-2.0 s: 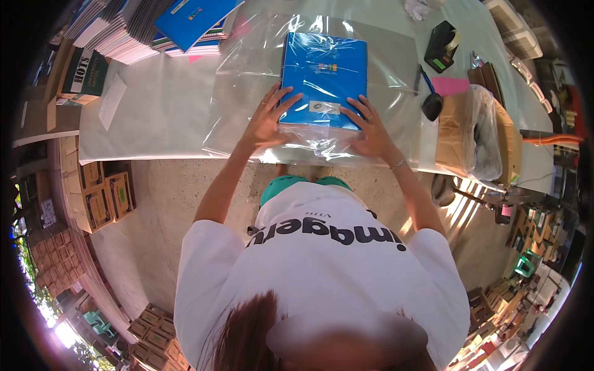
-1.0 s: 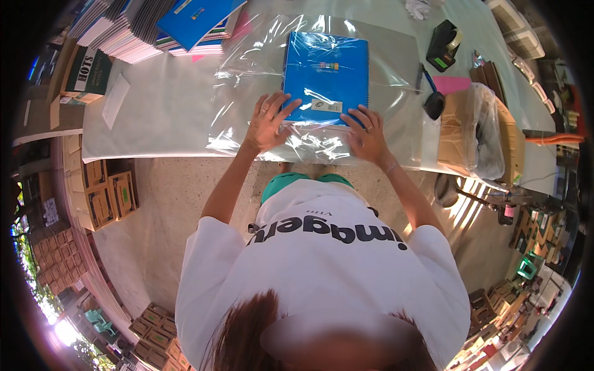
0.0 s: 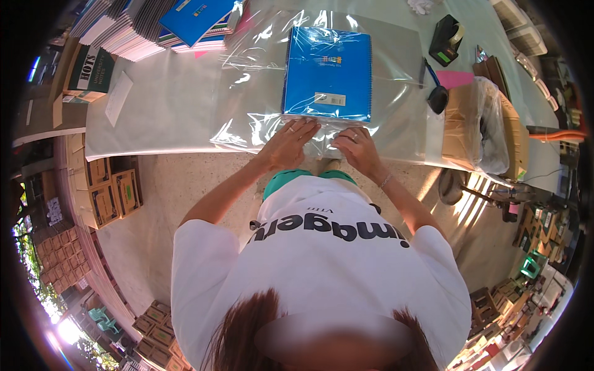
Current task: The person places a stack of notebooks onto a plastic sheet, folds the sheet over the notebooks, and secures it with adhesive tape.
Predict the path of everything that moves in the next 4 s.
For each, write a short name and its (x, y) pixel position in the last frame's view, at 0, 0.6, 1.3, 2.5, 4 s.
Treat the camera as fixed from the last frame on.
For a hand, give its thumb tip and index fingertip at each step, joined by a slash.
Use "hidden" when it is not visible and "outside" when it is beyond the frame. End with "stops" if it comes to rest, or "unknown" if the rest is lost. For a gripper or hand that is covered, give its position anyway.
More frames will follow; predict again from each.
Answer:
left hand: (304, 148)/(318, 126) (308, 134)/(317, 121) (309, 124)/(311, 108) (308, 117)/(307, 116) (334, 139)/(327, 107)
right hand: (340, 147)/(337, 142) (333, 136)/(334, 132) (335, 122)/(336, 119) (350, 120)/(352, 120) (453, 48)/(450, 55)

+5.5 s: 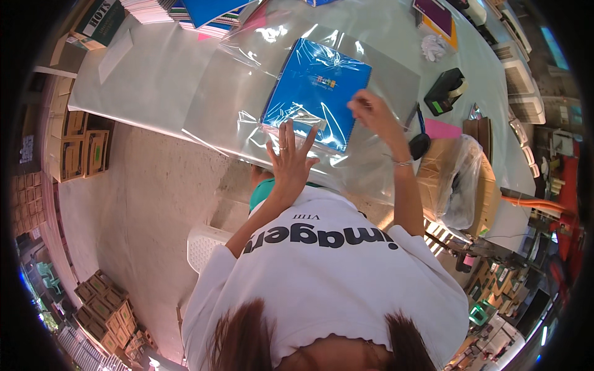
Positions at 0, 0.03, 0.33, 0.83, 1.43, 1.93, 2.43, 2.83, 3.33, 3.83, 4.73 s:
plastic-wrapped notebook stack, blue and purple covers: (317, 93) (317, 93) (317, 93) (317, 93) (317, 93) (317, 93) (317, 93) (319, 93) (317, 95) (268, 73) (115, 96)
piece of clear adhesive tape: (350, 106) (339, 109) (306, 118) (306, 119) (304, 119) (308, 118) hidden hidden hidden hidden hidden
left hand: (316, 160)/(316, 128) (316, 160)/(316, 128) (318, 158)/(315, 128) (317, 157)/(314, 127) (305, 152)/(295, 117) (291, 148)/(290, 113) (290, 142)/(289, 110) (277, 145)/(268, 134) (292, 137)/(292, 132) (252, 134)/(258, 122) (104, 134)/(115, 128)
right hand: (352, 105)/(355, 108) (338, 106)/(343, 109) (307, 117)/(314, 118) (304, 117)/(316, 118) (308, 121)/(325, 119) (316, 120)/(326, 116) (322, 115)/(326, 112) (338, 40)/(340, 40) (333, 45)/(327, 50) (309, 51)/outside (150, 95)/(128, 110)

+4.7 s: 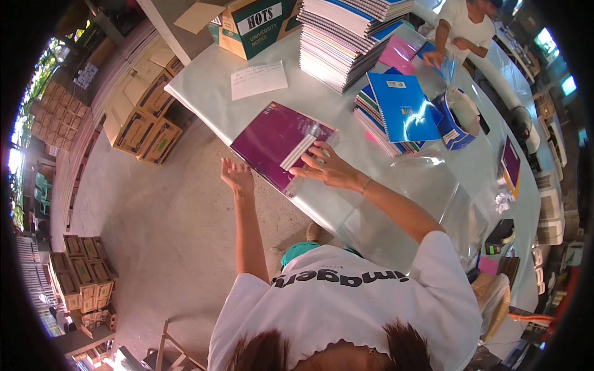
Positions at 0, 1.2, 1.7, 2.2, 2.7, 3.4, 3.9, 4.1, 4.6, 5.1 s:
plastic-wrapped notebook stack, blue and purple covers: (282, 147) (251, 120) stops
clear plastic sheet: (422, 211) (452, 224) (447, 232) (437, 234) (435, 233) (425, 226) (427, 224) stops
left hand: (222, 159)/(230, 157) (421, 189)/(411, 167) (419, 205)/(403, 179) (401, 212)/(402, 178) (398, 243)/(396, 226) (364, 221)/(363, 196) (345, 222)/(349, 207) (345, 219)/(349, 207) (345, 223)/(346, 206) (265, 100)/(263, 76)
right hand: (314, 168)/(291, 171) (454, 162)/(455, 156) (444, 198)/(422, 191) (416, 181)/(408, 172) (423, 175)/(415, 166) (396, 181)/(397, 175) (403, 208)/(408, 203) (382, 203)/(391, 192) (366, 183)/(379, 175) (371, 188)/(383, 180)

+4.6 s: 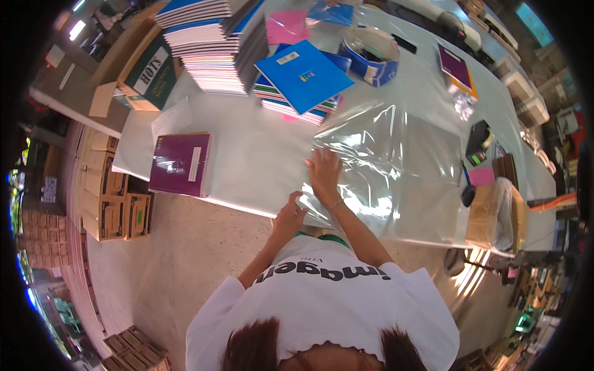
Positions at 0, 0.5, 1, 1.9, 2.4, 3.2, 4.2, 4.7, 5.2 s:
black mouse-shaped weight: (468, 195) (468, 195) (468, 195) (468, 195) (468, 195) (468, 195) (334, 166) (314, 177) (314, 177)
left hand: (306, 210)/(300, 194) (175, 145)/(164, 125) (72, 78)/(64, 67) (250, 165)/(256, 149) (324, 155)/(325, 144) (305, 204)/(307, 188) (302, 210)/(303, 200) (301, 206)/(301, 197) (263, 87)/(252, 85)
right hand: (309, 163)/(317, 150) (318, 164)/(326, 151) (325, 165)/(333, 153) (316, 167)/(324, 154) (322, 169)/(323, 158) (462, 201)/(470, 200) (346, 178)/(343, 168) (340, 154)/(337, 150) (338, 80)/(357, 64)

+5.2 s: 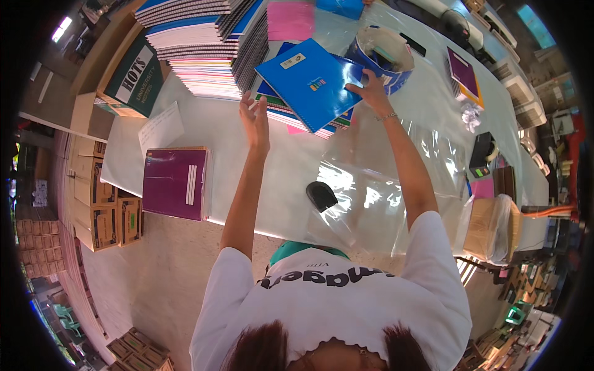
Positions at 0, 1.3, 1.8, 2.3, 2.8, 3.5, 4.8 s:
stack of spiral notebooks with blue cover: (311, 84) (311, 107) (365, 150) (441, 206) (424, 201) (419, 210) (413, 215)
left hand: (263, 97)/(248, 93) (281, 108)/(286, 106) (332, 149)/(315, 129) (410, 219)/(408, 182) (407, 222)/(396, 191) (403, 234)/(394, 203) (387, 234)/(380, 210)
right hand: (345, 86)/(365, 69) (338, 95)/(337, 104) (392, 171)/(389, 152) (435, 220)/(439, 208) (428, 221)/(432, 203) (420, 228)/(422, 215) (421, 233)/(425, 213)

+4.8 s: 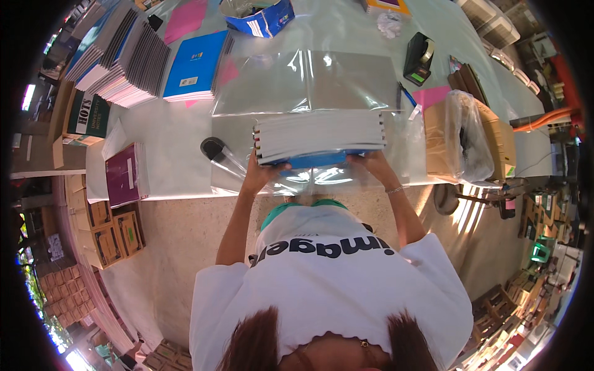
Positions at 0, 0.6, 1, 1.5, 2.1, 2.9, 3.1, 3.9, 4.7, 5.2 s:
stack of spiral notebooks with blue cover: (320, 141) (314, 108) (312, 113) stops
black mouse-shaped weight: (214, 148) (214, 148) (214, 148) (214, 148) (214, 148) (216, 143) (216, 143) (203, 155) (196, 161) (201, 161)
left hand: (290, 168)/(277, 145) (289, 102)/(289, 109) (287, 110)/(282, 114) (286, 112)/(282, 114) (266, 119)/(249, 106) (234, 138)/(204, 136) (231, 140)/(202, 135) (203, 152)/(187, 156) (201, 158)/(179, 157) (200, 160)/(186, 157)
right hand: (347, 161)/(350, 138) (345, 106)/(342, 110) (340, 114)/(340, 115) (341, 115)/(342, 115) (357, 114)/(362, 112) (251, 171)/(246, 149) (238, 170)/(233, 142) (246, 155)/(248, 156) (237, 168)/(248, 163) (233, 167)/(240, 167)

